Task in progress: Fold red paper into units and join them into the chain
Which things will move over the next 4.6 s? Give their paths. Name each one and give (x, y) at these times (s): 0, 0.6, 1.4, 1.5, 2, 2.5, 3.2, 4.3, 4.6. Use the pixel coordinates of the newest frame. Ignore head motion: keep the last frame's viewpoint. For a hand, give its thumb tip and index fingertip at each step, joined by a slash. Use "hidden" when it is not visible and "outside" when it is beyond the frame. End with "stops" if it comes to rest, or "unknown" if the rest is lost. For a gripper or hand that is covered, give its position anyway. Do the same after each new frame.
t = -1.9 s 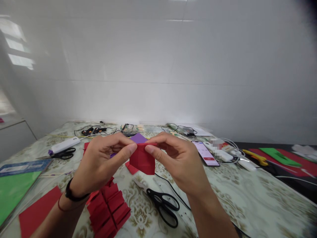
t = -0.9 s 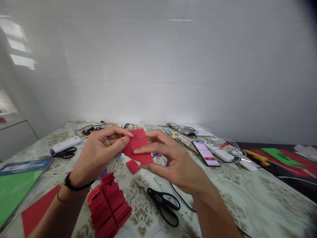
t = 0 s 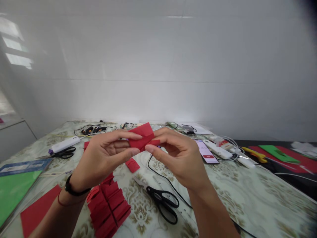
small folded red paper piece: (143, 137) (142, 129) (142, 145) (142, 147) (139, 144) (142, 151) (143, 150) (143, 154) (142, 157)
left hand: (140, 150)/(141, 139) (142, 146)/(140, 134) (142, 146)/(143, 144) (142, 145)/(144, 145) (137, 141)/(139, 141) (140, 145)/(139, 146) (139, 144)/(140, 154) (139, 147)/(140, 147) (139, 148)/(138, 152)
right hand: (146, 145)/(147, 149) (144, 139)/(151, 128) (143, 142)/(147, 132) (143, 142)/(146, 132) (138, 144)/(140, 143) (143, 141)/(143, 139) (142, 142)/(142, 147) (141, 142)/(141, 146) (139, 144)/(139, 151)

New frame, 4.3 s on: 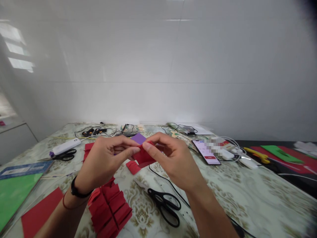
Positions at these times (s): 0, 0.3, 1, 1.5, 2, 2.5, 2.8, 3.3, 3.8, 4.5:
small folded red paper piece: (144, 155) (143, 159) (149, 208) (152, 220) (151, 214) (152, 212) (152, 213) (154, 222) (151, 222) (152, 224)
left hand: (140, 148)/(141, 149) (139, 150)/(139, 154) (151, 205)/(147, 212) (156, 216)/(157, 236) (142, 205)/(148, 208) (149, 213)/(148, 207) (150, 216)/(147, 207) (150, 227)/(153, 212) (150, 224)/(151, 209) (149, 214)/(151, 218)
right hand: (142, 144)/(142, 148) (140, 146)/(139, 153) (148, 206)/(153, 222) (153, 217)/(154, 212) (151, 226)/(149, 210) (156, 212)/(150, 213) (157, 211)/(152, 213) (157, 210)/(166, 234) (157, 210)/(158, 225) (152, 217)/(150, 217)

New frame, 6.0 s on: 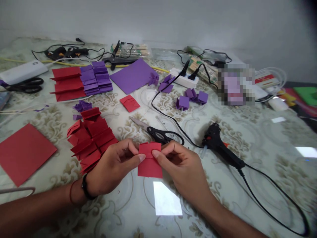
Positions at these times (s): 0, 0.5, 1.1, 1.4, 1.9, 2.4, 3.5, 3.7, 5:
small folded red paper piece: (150, 160) (150, 162) (150, 165) (151, 164) (150, 164) (146, 165) (149, 164) (147, 177) (143, 163)
left hand: (144, 155)/(136, 160) (145, 159)/(137, 162) (147, 160)/(137, 165) (146, 157)/(137, 162) (152, 164)/(146, 147) (151, 165)/(143, 173) (148, 161)/(131, 168) (148, 169)/(136, 177) (148, 160)/(148, 164)
right hand: (153, 150)/(161, 161) (147, 159)/(151, 150) (151, 154)/(147, 144) (153, 154)/(148, 141) (152, 154)/(148, 139) (146, 160)/(152, 167) (149, 158)/(160, 167) (148, 163)/(151, 168) (148, 165)/(155, 172)

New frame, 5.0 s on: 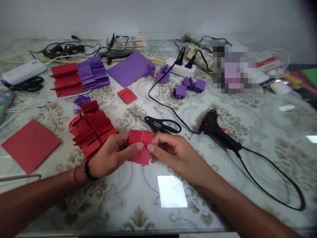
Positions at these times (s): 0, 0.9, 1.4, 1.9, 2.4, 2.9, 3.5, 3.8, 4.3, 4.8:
small folded red paper piece: (140, 147) (140, 149) (141, 150) (141, 151) (142, 149) (140, 148) (141, 152) (122, 163) (119, 160) (118, 172)
black-handled scissors: (155, 122) (155, 122) (155, 122) (155, 122) (155, 122) (155, 122) (155, 122) (155, 122) (153, 125) (167, 147)
left hand: (145, 144)/(145, 149) (146, 145)/(143, 156) (146, 146)/(146, 155) (140, 141)/(124, 156) (145, 146)/(144, 153) (146, 145)/(148, 153) (143, 145)/(138, 158) (133, 156)/(131, 161) (122, 154)/(110, 152) (120, 168)/(134, 168)
right hand: (143, 148)/(152, 155) (141, 148)/(152, 156) (142, 143)/(154, 154) (140, 145)/(154, 153) (145, 142)/(153, 152) (147, 147)/(155, 156) (147, 149)/(158, 160) (167, 129)/(164, 135) (162, 133)/(159, 123) (166, 176)/(153, 135)

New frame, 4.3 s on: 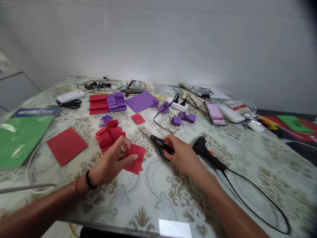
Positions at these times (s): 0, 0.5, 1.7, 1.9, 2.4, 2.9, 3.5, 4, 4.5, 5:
small folded red paper piece: (134, 159) (133, 167) (132, 169) (132, 169) (131, 168) (131, 168) (131, 167) (130, 168) (131, 171) (130, 171)
black-handled scissors: (158, 142) (167, 152) (164, 171) (164, 171) (163, 171) (162, 169) (159, 167) (163, 168) (159, 171) (159, 170)
left hand: (137, 155)/(129, 153) (135, 164)/(144, 166) (136, 167)/(145, 163) (136, 167)/(144, 163) (135, 167)/(144, 162) (136, 166)/(144, 161) (135, 164)/(144, 161) (132, 165)/(143, 163) (134, 169)/(146, 166) (135, 167)/(144, 165)
right hand: (164, 150)/(162, 141) (166, 170)/(158, 146) (165, 189)/(153, 171) (165, 188)/(153, 171) (162, 186)/(152, 170) (162, 185)/(152, 169) (160, 183)/(151, 165) (164, 184)/(154, 166) (159, 187)/(149, 171) (159, 187)/(148, 171)

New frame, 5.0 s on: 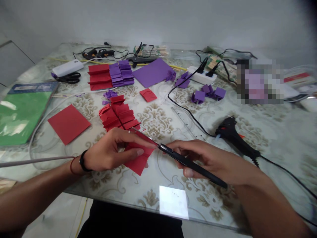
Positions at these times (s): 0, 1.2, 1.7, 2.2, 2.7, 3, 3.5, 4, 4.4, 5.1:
small folded red paper piece: (139, 154) (139, 153) (144, 149) (148, 144) (155, 136) (155, 141) (153, 143) (153, 144) (152, 145) (155, 171)
black-handled scissors: (175, 155) (176, 148) (175, 121) (182, 119) stops
right hand: (175, 174)/(159, 154) (173, 163)/(162, 148) (180, 127)/(176, 117) (172, 134)/(167, 136) (155, 133)/(165, 144) (157, 137)/(168, 151) (157, 142)/(162, 152) (158, 142)/(171, 155) (157, 143)/(167, 155) (167, 177)/(157, 173)

